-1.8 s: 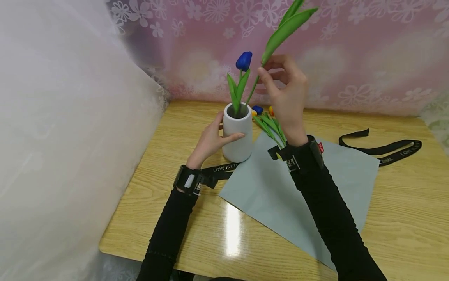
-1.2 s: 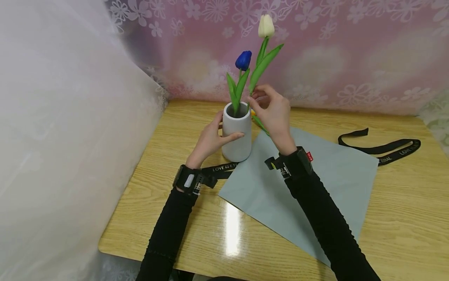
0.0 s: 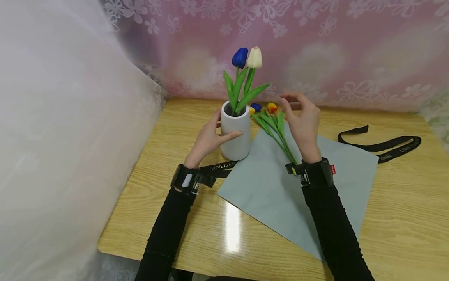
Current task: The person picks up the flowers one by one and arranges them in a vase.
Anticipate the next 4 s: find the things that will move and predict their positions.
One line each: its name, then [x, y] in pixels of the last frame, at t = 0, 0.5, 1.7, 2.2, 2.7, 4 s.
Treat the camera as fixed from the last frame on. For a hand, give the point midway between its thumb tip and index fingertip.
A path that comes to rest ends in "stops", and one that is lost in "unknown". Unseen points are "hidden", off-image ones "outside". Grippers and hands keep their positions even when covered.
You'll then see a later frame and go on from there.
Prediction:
cream and yellow tulip: [269, 131] [269, 131] [268, 131] [268, 128] [270, 120] [280, 99]
right hand: [284, 97] [279, 120] [275, 138] [273, 135] [275, 129] [281, 111]

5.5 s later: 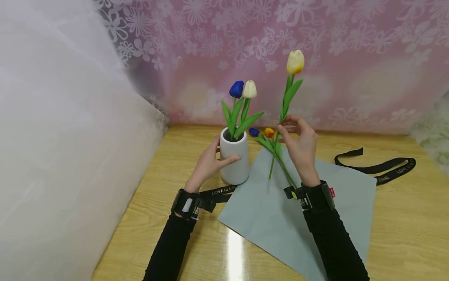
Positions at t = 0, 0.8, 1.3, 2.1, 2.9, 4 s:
cream and yellow tulip: [284, 109] [293, 89] [285, 65] [241, 85] [228, 114] [227, 112]
right hand: [282, 124] [288, 104] [278, 80] [235, 99] [232, 119] [279, 148]

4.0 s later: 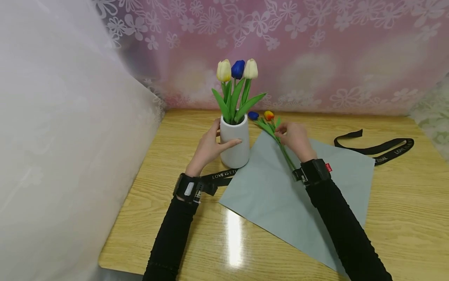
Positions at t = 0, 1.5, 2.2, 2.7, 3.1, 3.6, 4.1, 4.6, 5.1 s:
blue tulip: [273, 133] [273, 135] [275, 127] [278, 122] [280, 118] [284, 108] [288, 101] [292, 94] [295, 87]
right hand: [279, 133] [279, 142] [281, 134] [283, 129] [284, 126] [286, 119] [288, 115] [291, 111] [293, 108]

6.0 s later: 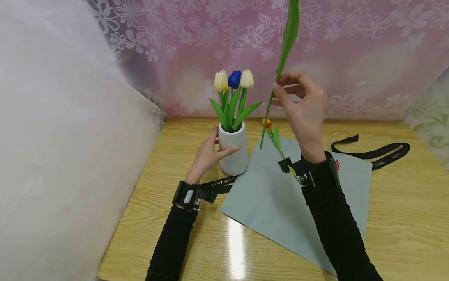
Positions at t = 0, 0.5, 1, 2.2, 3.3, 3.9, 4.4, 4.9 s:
blue tulip: [282, 61] [256, 49] [237, 94] [235, 104] [240, 106] stops
right hand: [277, 84] [250, 73] [231, 112] [238, 121] [285, 132] [284, 152] stops

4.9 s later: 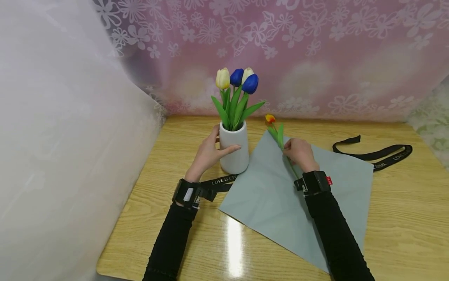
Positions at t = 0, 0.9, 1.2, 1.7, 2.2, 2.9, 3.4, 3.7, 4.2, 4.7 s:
orange and yellow tulip: [281, 144] [279, 140] [278, 138] [277, 133] [278, 122] [284, 110] [289, 99] [292, 88] [290, 55] [252, 54]
right hand: [287, 151] [284, 147] [283, 145] [283, 141] [283, 134] [287, 123] [290, 116] [290, 110] [281, 78] [247, 82]

